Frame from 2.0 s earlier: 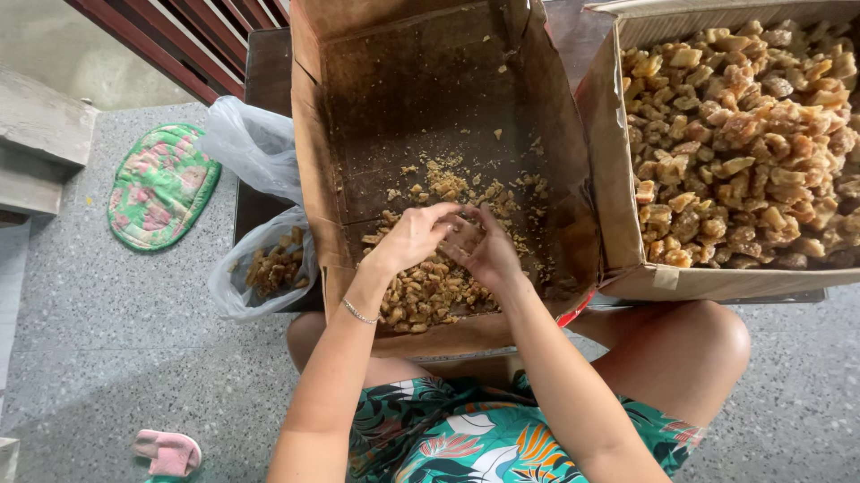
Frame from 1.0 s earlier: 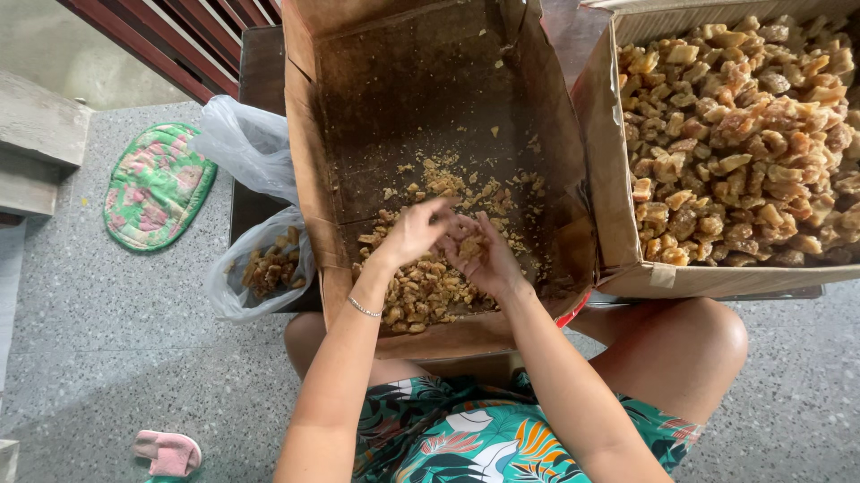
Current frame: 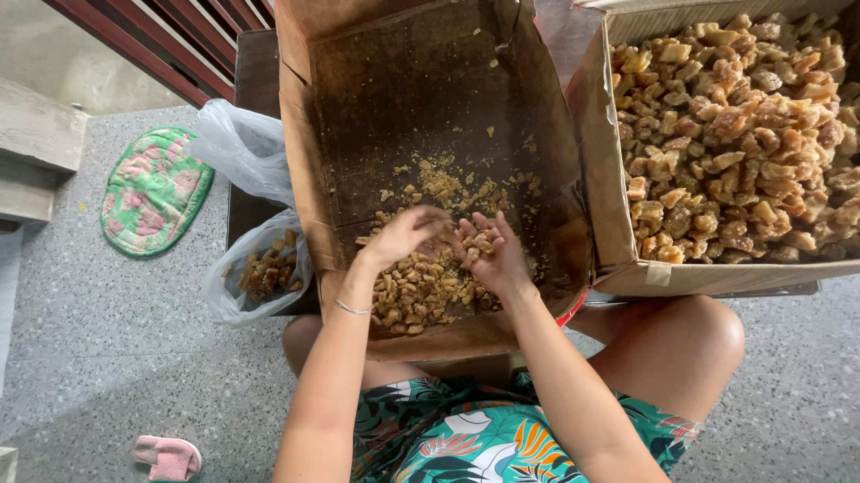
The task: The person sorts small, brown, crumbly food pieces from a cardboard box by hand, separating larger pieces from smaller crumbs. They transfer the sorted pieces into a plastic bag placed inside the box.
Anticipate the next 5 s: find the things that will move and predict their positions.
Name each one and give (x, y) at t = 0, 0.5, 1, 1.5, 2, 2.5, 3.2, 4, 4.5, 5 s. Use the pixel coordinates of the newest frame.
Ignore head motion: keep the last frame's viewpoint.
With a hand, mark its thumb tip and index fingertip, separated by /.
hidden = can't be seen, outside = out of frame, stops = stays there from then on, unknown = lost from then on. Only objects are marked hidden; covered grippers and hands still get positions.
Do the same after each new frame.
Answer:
handful of brown food pieces: (480, 244) (493, 230) hidden hidden hidden hidden hidden hidden hidden hidden
pile of small brown food crumbs: (430, 262) (430, 262) (430, 262) (430, 262) (427, 245) stops
left hand: (441, 222)/(453, 221) (412, 227)/(412, 213) (366, 238)/(367, 218) (414, 239)/(412, 214) (435, 286)/(429, 238) (373, 262)/(397, 235) (420, 241)/(421, 237) (476, 258)/(480, 254) (459, 242)/(467, 246) (478, 231)/(485, 212)
right hand: (500, 215)/(473, 216) (496, 200)/(489, 209) (782, 132)/(782, 126) (472, 230)/(471, 222) (439, 275)/(440, 261) (486, 239)/(477, 236) (468, 232)/(466, 222) (538, 219)/(528, 221) (535, 214)/(523, 216) (530, 211)/(509, 213)

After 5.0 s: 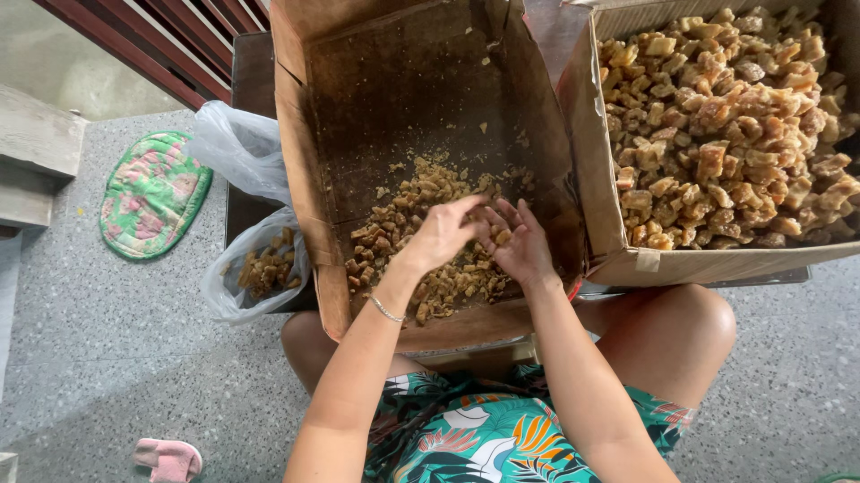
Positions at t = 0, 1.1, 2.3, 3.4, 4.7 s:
handful of brown food pieces: (503, 236) (535, 224) (514, 228) (512, 229) (500, 228)
left hand: (472, 222)/(478, 204) (477, 234)/(489, 228) (462, 260)/(456, 269) (419, 249)/(439, 242) (435, 229)/(446, 221)
right hand: (523, 203)/(502, 205) (547, 199)/(535, 202) (527, 202)/(514, 205) (520, 203)/(507, 206) (517, 202)/(494, 197)

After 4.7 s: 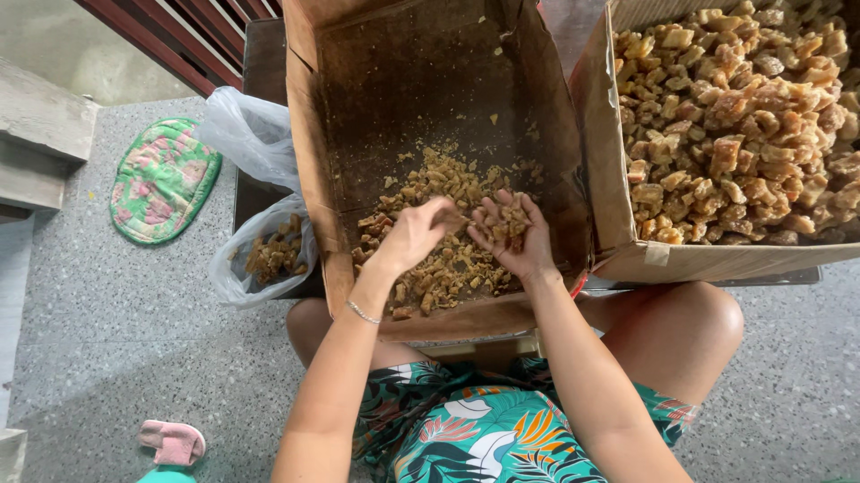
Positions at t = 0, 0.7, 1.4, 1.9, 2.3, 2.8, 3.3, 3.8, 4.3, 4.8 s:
handful of brown food pieces: (507, 224) (592, 187) hidden hidden hidden hidden hidden hidden hidden hidden
left hand: (442, 222)/(453, 216) (394, 258)/(399, 242) (417, 298)/(423, 274) (424, 286)/(421, 276) (423, 265)/(429, 255) (411, 249)/(412, 244) (416, 248)/(417, 248) (405, 256)/(404, 264) (402, 252)/(398, 247) (404, 240)/(415, 241)
right hand: (525, 199)/(502, 192) (614, 144)/(594, 152) (482, 197)/(479, 196) (442, 258)/(447, 248) (482, 219)/(476, 221) (464, 209)/(457, 221) (481, 213)/(468, 219) (481, 217)/(471, 222) stops

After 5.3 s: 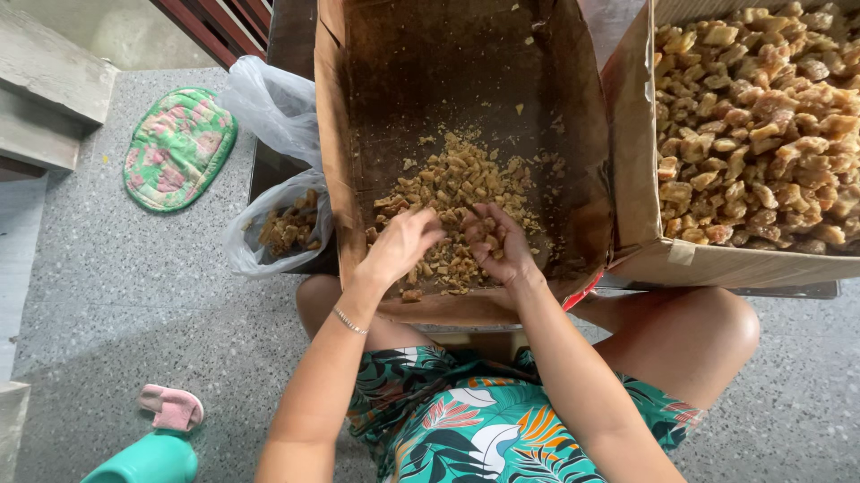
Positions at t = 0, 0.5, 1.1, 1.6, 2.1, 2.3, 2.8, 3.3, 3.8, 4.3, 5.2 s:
handful of brown food pieces: (490, 236) (494, 234) (480, 235) (493, 223) (482, 227) (484, 228) (562, 169) hidden hidden hidden hidden
left hand: (443, 236)/(434, 224) (396, 278)/(398, 263) (453, 232)/(449, 229) (403, 246)/(414, 240) (427, 213)/(428, 206) (469, 213)/(475, 205) (388, 211)/(388, 201) (367, 212)/(367, 200) (389, 231)/(378, 219) (429, 212)/(425, 182) (384, 220)/(407, 208)
right hand: (494, 202)/(478, 207) (499, 204)/(489, 205) (496, 199)/(467, 204) (511, 197)/(493, 198) (507, 199)/(479, 196) (504, 199)/(478, 200) (575, 132)/(565, 140) (799, 54)/(811, 25) (472, 209)/(470, 201) (462, 211)/(443, 218) (474, 210)/(464, 213)

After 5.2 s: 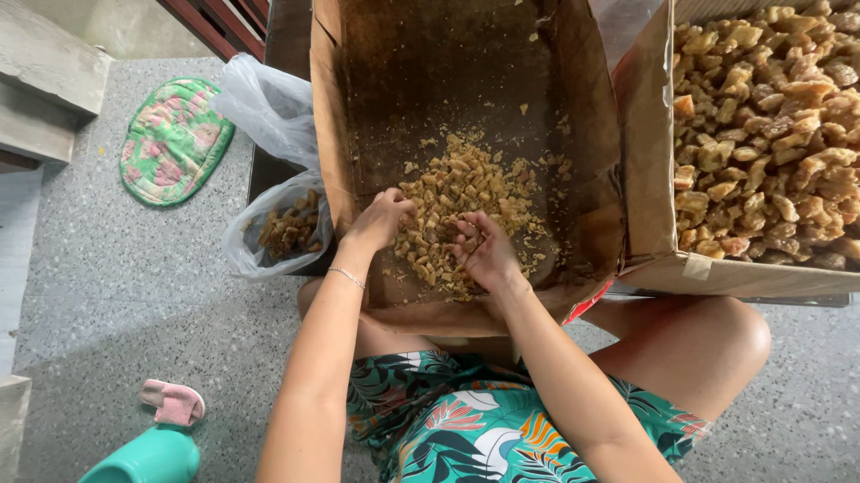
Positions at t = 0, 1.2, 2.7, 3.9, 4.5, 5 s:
handful of brown food pieces: (473, 243) (481, 245) (522, 209) (529, 218) (527, 219) (510, 221)
left hand: (387, 224)/(411, 212) (381, 250)/(373, 238) (499, 191)/(495, 190) (375, 235)/(376, 232) (419, 205)/(417, 199) (473, 209)/(483, 173)
right hand: (481, 216)/(470, 218) (488, 213)/(480, 222) (531, 183)/(518, 184) (552, 192)/(531, 186) (554, 192)/(527, 184) (532, 191)/(502, 185)

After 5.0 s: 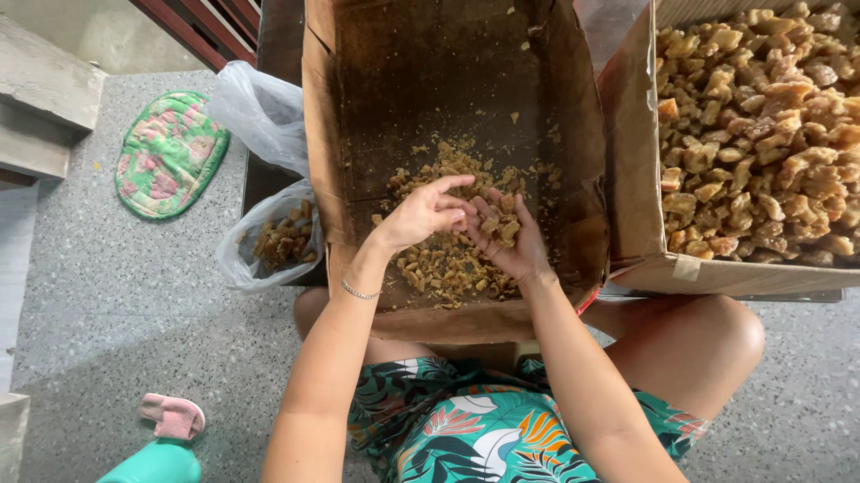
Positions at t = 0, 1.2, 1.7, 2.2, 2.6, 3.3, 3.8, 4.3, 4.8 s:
handful of brown food pieces: (500, 225) (513, 223) (512, 222) (511, 224) (512, 226) (503, 226) (498, 227) (548, 204) hidden
left hand: (462, 215)/(471, 179) (397, 234)/(397, 222) (384, 212)/(387, 212) (412, 241)/(410, 247) (393, 232)/(397, 229) (371, 233)/(383, 228) (412, 215)/(418, 218) (432, 220)/(436, 208) (425, 230)/(425, 214)
right hand: (520, 195)/(491, 189) (534, 197)/(512, 192) (534, 197)/(509, 187) (533, 197)/(510, 190) (534, 198)/(511, 190) (521, 201)/(503, 202) (514, 201)/(493, 195) (549, 165)/(542, 177) (756, 116)/(779, 95)

